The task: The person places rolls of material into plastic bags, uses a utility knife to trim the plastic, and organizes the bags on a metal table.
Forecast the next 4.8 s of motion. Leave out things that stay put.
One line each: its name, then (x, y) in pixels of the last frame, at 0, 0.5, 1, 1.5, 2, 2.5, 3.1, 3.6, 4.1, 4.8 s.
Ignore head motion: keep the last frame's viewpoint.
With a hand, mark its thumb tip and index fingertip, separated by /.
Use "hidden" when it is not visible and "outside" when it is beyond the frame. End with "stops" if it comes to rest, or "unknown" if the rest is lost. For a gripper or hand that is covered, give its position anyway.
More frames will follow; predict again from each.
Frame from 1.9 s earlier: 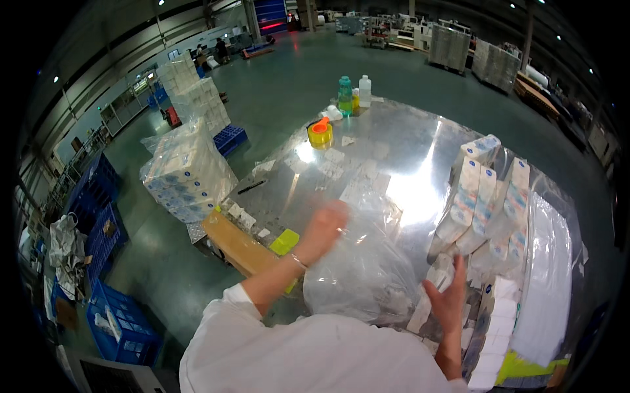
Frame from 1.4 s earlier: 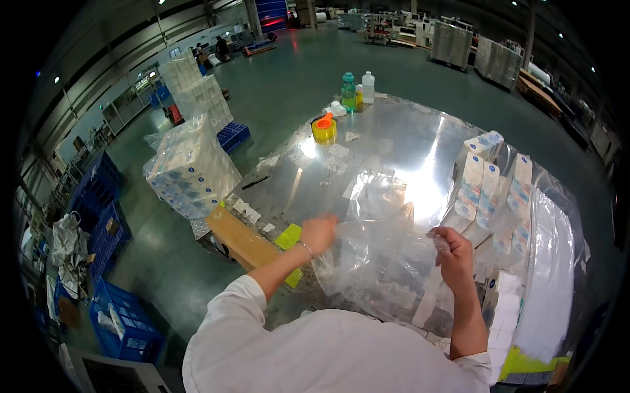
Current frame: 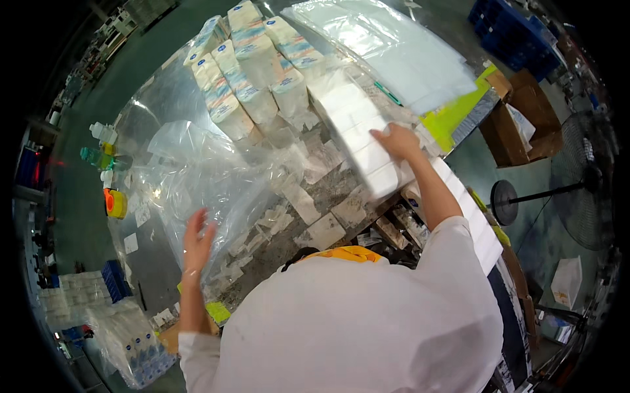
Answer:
pack of paper rolls: (356, 133) (317, 159) (306, 181) (276, 191) (302, 182) (299, 181) (293, 184) (281, 194) (265, 188) (273, 187)
left hand: (213, 229)/(203, 212) (282, 173)/(297, 177) (273, 180)/(288, 183) (239, 183)/(240, 149) (268, 204)/(239, 125) (273, 222)/(223, 138) (268, 199)/(231, 139) (223, 155)/(226, 153) (220, 185)/(213, 151) (222, 119)/(226, 126)
right hand: (372, 134)/(390, 133) (340, 182)/(335, 181) (330, 207)/(323, 193) (310, 236)/(319, 170) (336, 172)/(341, 125) (338, 177)/(342, 121) (323, 181)/(328, 105) (288, 123)/(291, 124) (282, 186)/(274, 130) (274, 117)/(275, 115)

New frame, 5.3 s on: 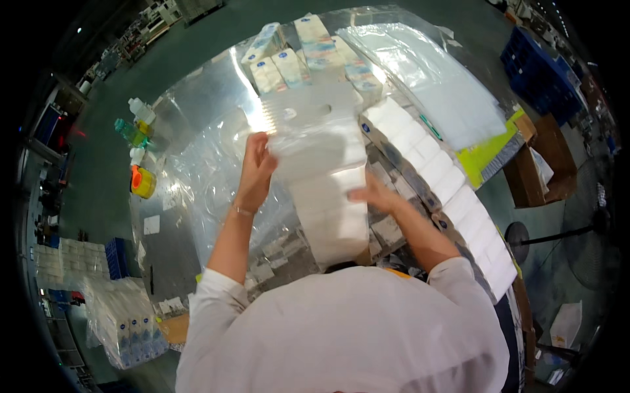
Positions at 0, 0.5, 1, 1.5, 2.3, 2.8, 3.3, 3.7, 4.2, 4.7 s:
large clear plastic bag: (217, 187) (217, 187) (217, 187) (217, 187) (234, 218) (218, 234) (201, 209) (209, 196) (229, 191) (229, 191)
pack of paper rolls: (325, 182) (254, 107) (294, 76) stops
pack of paper rolls: (411, 152) (405, 133) (376, 179) (369, 198) (331, 224) (246, 206) (204, 162) (190, 155) stops
pack of paper rolls: (477, 241) (477, 241) (477, 241) (477, 241) (477, 241) (477, 241) (477, 241) (477, 241) (412, 161) (385, 177)
left hand: (279, 158)/(275, 140) (235, 104)/(244, 104) (298, 152)/(303, 155) (349, 195)/(354, 196) (208, 201)/(214, 205) (269, 261)/(270, 238) (243, 250)/(244, 230) (255, 261)/(259, 247) (284, 230)/(282, 214) (356, 191)/(363, 196)
right hand: (342, 198)/(351, 151) (376, 129)/(389, 113) (399, 180)/(401, 187) (388, 188)/(379, 191) (382, 213)/(375, 220) (248, 161)/(252, 155) (199, 174)/(202, 158) (230, 178)/(231, 168) (456, 167)/(458, 173) (400, 186)/(391, 187)

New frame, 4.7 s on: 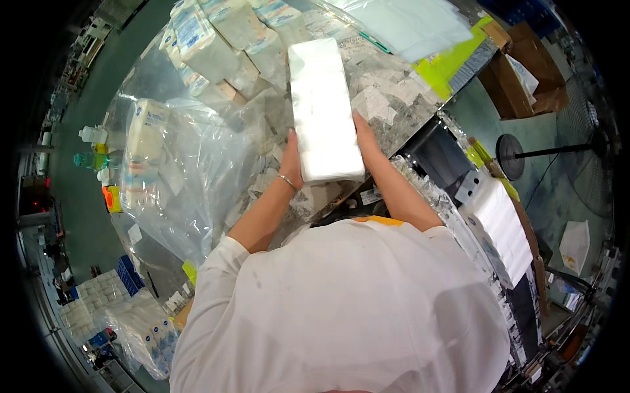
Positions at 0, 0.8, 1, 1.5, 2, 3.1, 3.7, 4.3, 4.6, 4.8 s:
large clear plastic bag: (187, 172) (187, 172) (187, 172) (187, 172) (189, 178) (149, 187) (173, 175) (181, 175) stops
pack of paper rolls: (326, 110) (285, 127) (283, 138) (299, 147) (292, 166) (138, 169) (152, 161) stops
pack of paper rolls: (497, 228) (497, 228) (497, 228) (497, 228) (497, 228) (497, 228) (497, 228) (365, 95) (346, 105) (338, 108)
left hand: (299, 133)/(313, 136) (258, 167)/(270, 142) (233, 136)/(262, 126) (227, 144)/(247, 136) (222, 236)/(209, 229) (165, 229)/(161, 219) (205, 252)/(205, 244) (275, 172)/(272, 157) (313, 137)/(316, 145) (312, 134)/(322, 139)
right hand: (351, 115)/(343, 118) (327, 164)/(322, 115) (312, 133)/(305, 119) (328, 117)/(315, 121) (327, 146)/(316, 149) (155, 194)/(133, 186) (204, 135)/(198, 113) (402, 100)/(410, 105) (376, 113)/(375, 111) (362, 110)/(351, 114)

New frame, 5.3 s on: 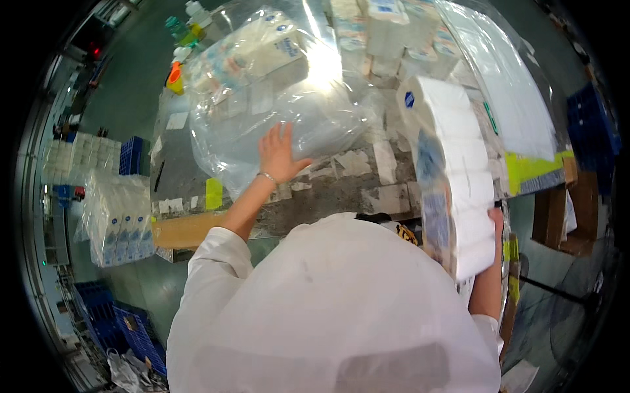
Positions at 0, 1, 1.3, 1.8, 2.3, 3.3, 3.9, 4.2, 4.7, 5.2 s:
large clear plastic bag: (271, 98) (240, 90) (228, 81) (232, 79) (266, 101) (266, 101) (267, 98) (266, 102) (253, 123) (253, 123)
pack of paper rolls: (448, 177) (265, 69) (216, 56) (229, 42) stops
pack of paper rolls: (523, 359) (523, 359) (523, 359) (523, 359) (485, 142) (488, 155) (448, 179) (425, 182) (448, 176) (353, 134)
left hand: (310, 161)/(294, 128) (268, 108)/(276, 80) (261, 112)/(269, 69) (247, 161)/(262, 127) (287, 185)/(289, 163) (437, 174)/(426, 160) (268, 182)/(264, 164) (256, 162)/(254, 160) (342, 179)/(341, 155) (325, 187)/(336, 184)
right hand: (480, 205)/(468, 197) (270, 44)/(273, 46) (191, 85)/(200, 53) (204, 71)/(197, 50) (504, 195)/(507, 194) (470, 170)/(453, 165) (479, 200)/(471, 195) (462, 187)/(452, 176) (456, 175)/(451, 156) (386, 150)/(388, 141)

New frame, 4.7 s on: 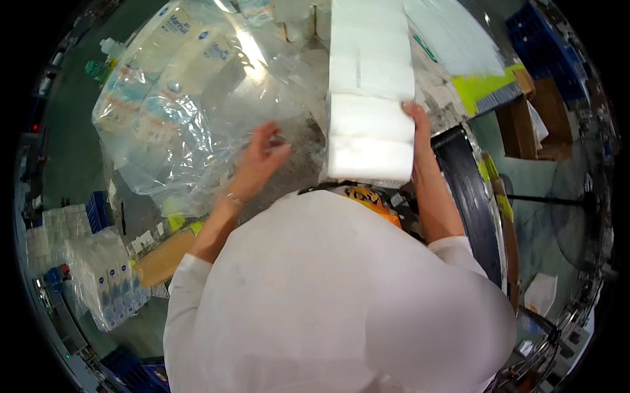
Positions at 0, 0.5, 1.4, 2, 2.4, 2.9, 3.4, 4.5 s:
pack of paper rolls: (371, 93) (286, 84) (303, 71) (286, 102) (287, 106) (289, 106) (293, 106) (304, 105)
teal utility knife: (424, 48) (424, 48) (391, 67) (323, 150) (316, 154) (316, 153) (310, 152) (370, 107)
left hand: (283, 151)/(276, 128) (270, 166)/(283, 159) (286, 149)/(283, 138) (284, 159)/(286, 142) (288, 159)/(289, 143) stops
right hand: (401, 108)/(392, 93) (322, 108)/(324, 100) (399, 72)/(402, 68) (340, 167)/(334, 152) (329, 159)/(331, 154) (325, 156)/(329, 150) (322, 152)/(327, 152) (376, 104)/(370, 115)

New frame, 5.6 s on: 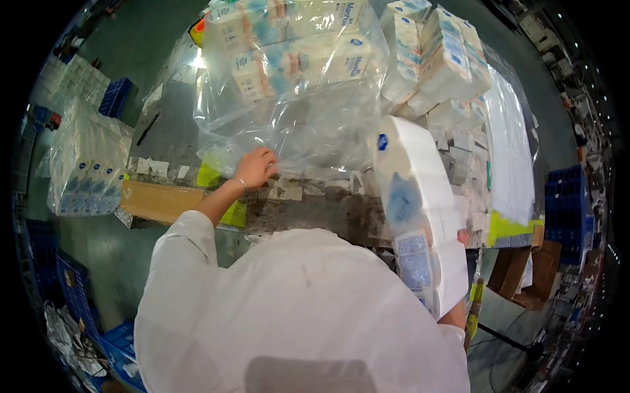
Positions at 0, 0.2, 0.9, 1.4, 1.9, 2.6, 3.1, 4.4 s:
large clear plastic bag: (290, 88) (291, 90) (288, 86) (296, 53) (309, 83) (304, 80) stops
pack of paper rolls: (443, 54) (443, 54) (443, 54) (443, 54) (443, 54) (435, 73) (449, 150) (432, 185)
pack of paper rolls: (421, 216) (390, 214) (335, 76) (318, 32) (295, 37) stops
left hand: (279, 171)/(275, 158) (280, 141)/(279, 150) (329, 156)/(333, 145) (342, 172)/(352, 161) (286, 171)/(285, 172) (290, 178)/(291, 165) (402, 160)/(419, 156) (399, 156)/(396, 110)
right hand: (460, 220)/(444, 205) (456, 215)/(438, 199) (357, 91)/(366, 72) (293, 37)/(326, 19) (443, 162)/(440, 157) (450, 93)/(447, 95) (455, 244)/(445, 208) (465, 201)/(450, 176)

